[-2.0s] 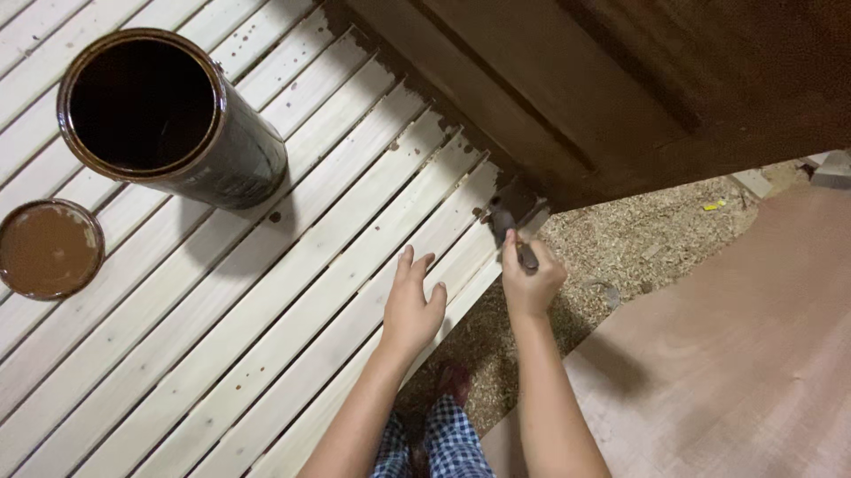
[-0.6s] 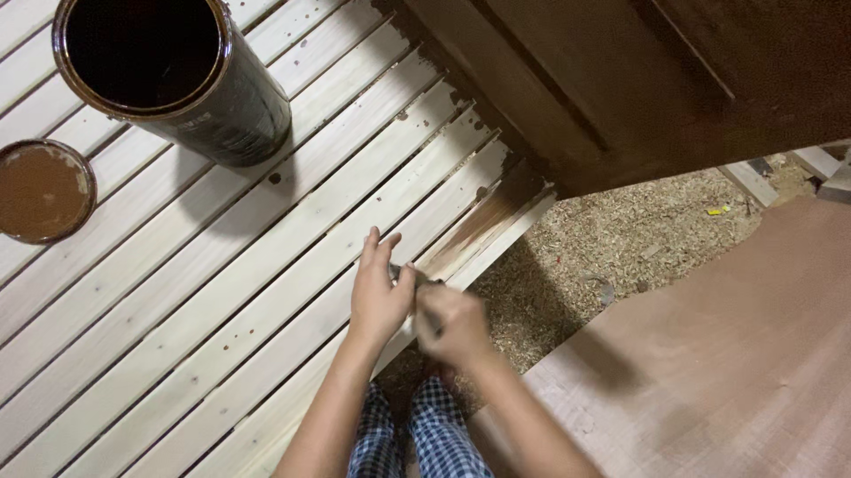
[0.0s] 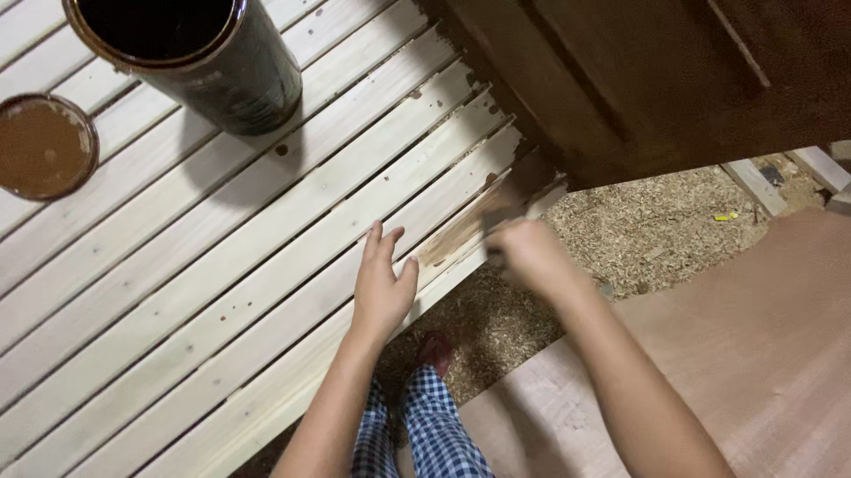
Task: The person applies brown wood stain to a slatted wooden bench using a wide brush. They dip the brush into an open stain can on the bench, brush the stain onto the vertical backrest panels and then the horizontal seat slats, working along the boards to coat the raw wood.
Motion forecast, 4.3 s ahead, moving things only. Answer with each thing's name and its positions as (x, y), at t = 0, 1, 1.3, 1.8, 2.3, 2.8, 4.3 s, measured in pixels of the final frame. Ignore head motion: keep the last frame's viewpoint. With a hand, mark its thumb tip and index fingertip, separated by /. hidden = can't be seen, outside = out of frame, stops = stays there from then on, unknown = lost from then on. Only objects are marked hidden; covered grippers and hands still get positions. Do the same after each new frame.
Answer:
wide paintbrush with yellow and black handle: (497, 232) (502, 209) (537, 178) (388, 283) (487, 217) (444, 246) (466, 248)
left hand: (412, 259)/(398, 230) (389, 261)/(376, 233) (379, 267)/(367, 239) (328, 257)/(317, 229) (328, 292)/(317, 266) (286, 297)/(277, 270) (404, 239)/(391, 219)
right hand: (509, 254)/(485, 243) (514, 208)/(503, 206) (546, 189)/(532, 181) (394, 289)/(385, 276) (502, 208)/(506, 198) (448, 237)/(458, 225) (472, 267)/(468, 257)

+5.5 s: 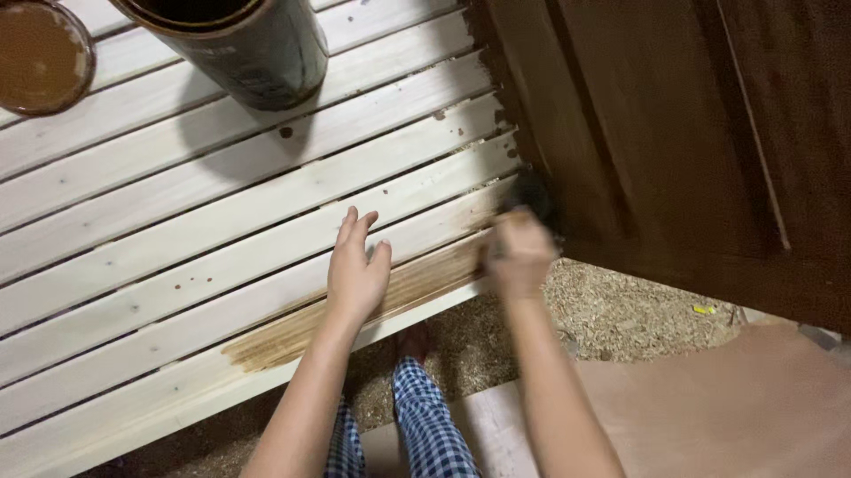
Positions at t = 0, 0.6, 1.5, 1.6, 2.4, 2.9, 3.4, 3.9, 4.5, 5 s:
wide paintbrush with yellow and black handle: (519, 212) (370, 50) outside (349, 17) (457, 56) (487, 230) (460, 236) (508, 203) (383, 282) (532, 224)
open metal can of wood stain: (239, 33) outside (269, 16) (303, 41) (341, 69) (331, 77) (324, 66) stops
left hand: (384, 243)/(372, 214) (214, 20)/(189, 39) (282, 78)/(230, 59) (309, 107)/(256, 80) (306, 131)/(313, 134) (341, 164)/(345, 148) (373, 220)/(344, 191) (381, 246)/(349, 212) (333, 234)/(299, 205) (300, 245)/(271, 216)
right hand: (494, 224)/(493, 224) (381, 75)/(382, 58) (416, 15)/outside (359, 23)/outside (502, 50)/(504, 44) (500, 235)/(502, 229) (445, 253)/(442, 253) (484, 224)/(483, 216) (367, 313)/(365, 293) (534, 219)/(541, 214)

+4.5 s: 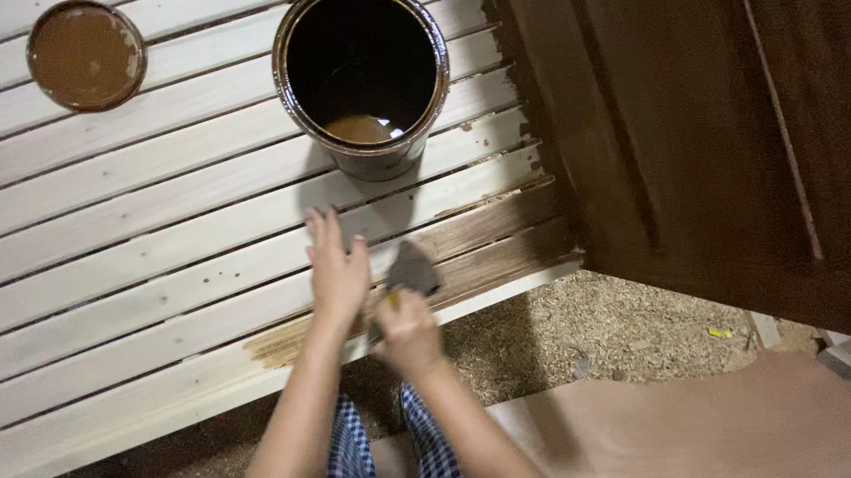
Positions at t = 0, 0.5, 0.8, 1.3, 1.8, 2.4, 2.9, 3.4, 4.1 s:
wide paintbrush with yellow and black handle: (400, 288) (549, 238) (509, 115) (388, 53) (504, 99) (473, 35) (516, 97) (456, 255) (429, 248)
left hand: (357, 238)/(325, 209) (324, 247)/(297, 218) (313, 234)/(282, 198) (320, 225)/(286, 187) (339, 236)/(308, 199) (354, 241)/(324, 204) (360, 228)/(328, 190) (327, 251)/(299, 213) (273, 300)/(250, 269)
right hand: (383, 317)/(382, 298) (552, 233)/(559, 229) (539, 133)/(547, 128) (391, 70)/(393, 43) (547, 96)/(551, 101) (521, 11)/(561, 15) (556, 81)/(583, 94) (474, 255)/(488, 248) (445, 247)/(458, 241)

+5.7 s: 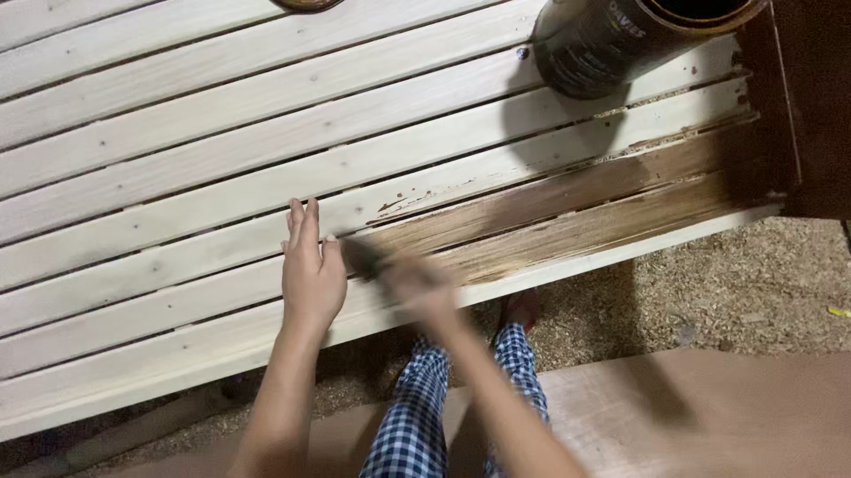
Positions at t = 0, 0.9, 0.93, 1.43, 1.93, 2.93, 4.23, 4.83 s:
wide paintbrush with yellow and black handle: (386, 270) (557, 216) (580, 210) (385, 281) (470, 257) (448, 262) outside outside
left hand: (330, 237)/(310, 198) (333, 248)/(315, 212) (333, 249)/(315, 214) (323, 259)/(302, 225) (316, 265)/(294, 233) (357, 249)/(337, 216) (542, 160)/(516, 117) (532, 161)/(504, 124)
right hand: (395, 288)/(391, 266) (566, 217)/(572, 212) (589, 215)/(597, 211) (394, 282)/(401, 271) (487, 241)/(502, 236) (462, 273)/(458, 266) outside outside

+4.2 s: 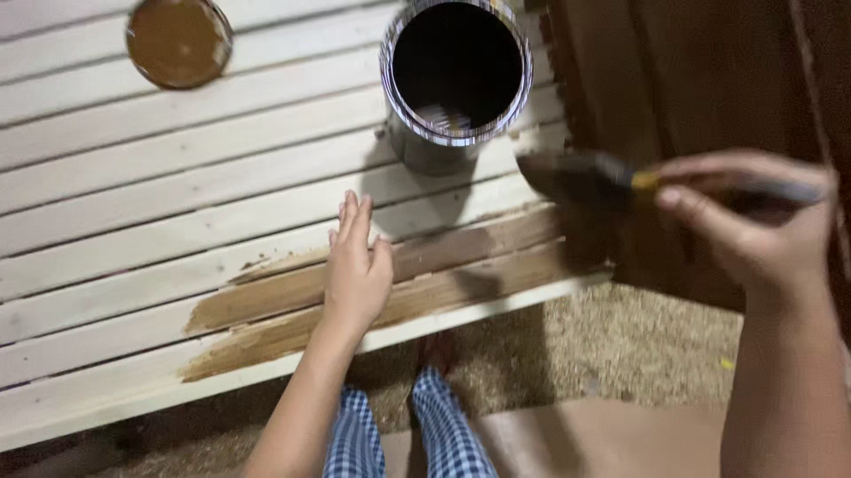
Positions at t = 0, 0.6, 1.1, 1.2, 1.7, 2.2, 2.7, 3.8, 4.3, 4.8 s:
wide paintbrush with yellow and black handle: (638, 182) (474, 68) (594, 147) (596, 187) (445, 266) (552, 264) (572, 254) (524, 287) (435, 283) (437, 278)
left hand: (380, 235)/(362, 195) (374, 234)/(354, 200) (375, 252)/(357, 219) (376, 255)/(357, 222) (377, 272)/(361, 239) (391, 273)/(375, 240) (398, 284)/(382, 250) (411, 281)/(396, 246) (313, 281)/(293, 254) (314, 307)/(287, 275)
right hand: (654, 192)/(664, 181) (473, 80)/(475, 60) (638, 149)/(631, 153) (629, 190)/(626, 188) (454, 263)/(455, 254) (571, 260)/(559, 255) (588, 270)/(578, 260) (529, 296)/(519, 288) (440, 280)/(445, 267) (436, 271)/(449, 265)

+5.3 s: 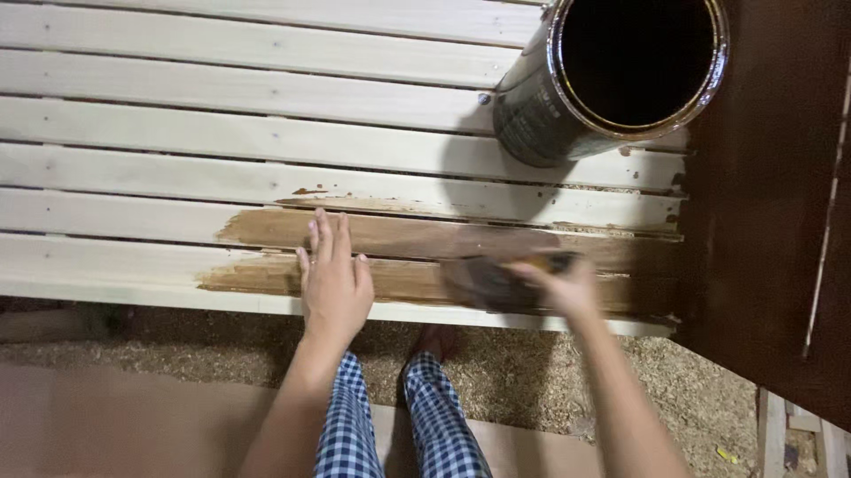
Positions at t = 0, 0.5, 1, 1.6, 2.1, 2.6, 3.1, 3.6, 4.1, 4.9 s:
wide paintbrush with yellow and black handle: (516, 275) (454, 268) (544, 278) (277, 262) (460, 264) (259, 268) (505, 289) (303, 289) (581, 303) (551, 328)
left hand: (359, 254)/(335, 214) (356, 268)/(334, 231) (311, 271)/(283, 238) (220, 264)/(190, 230) (205, 246)/(184, 208) (193, 235)/(175, 194) (229, 235)/(220, 193) (263, 219)/(259, 171) (368, 251)/(368, 207) (490, 268)/(492, 223)
right hand: (519, 265)/(551, 256) (458, 266)/(493, 259) (548, 278)/(561, 274) (280, 255)/(302, 258) (466, 264)/(491, 265) (252, 283)/(241, 280) (513, 306)/(519, 296) (313, 329)/(292, 304) (596, 321)/(599, 310) (553, 337)/(545, 336)

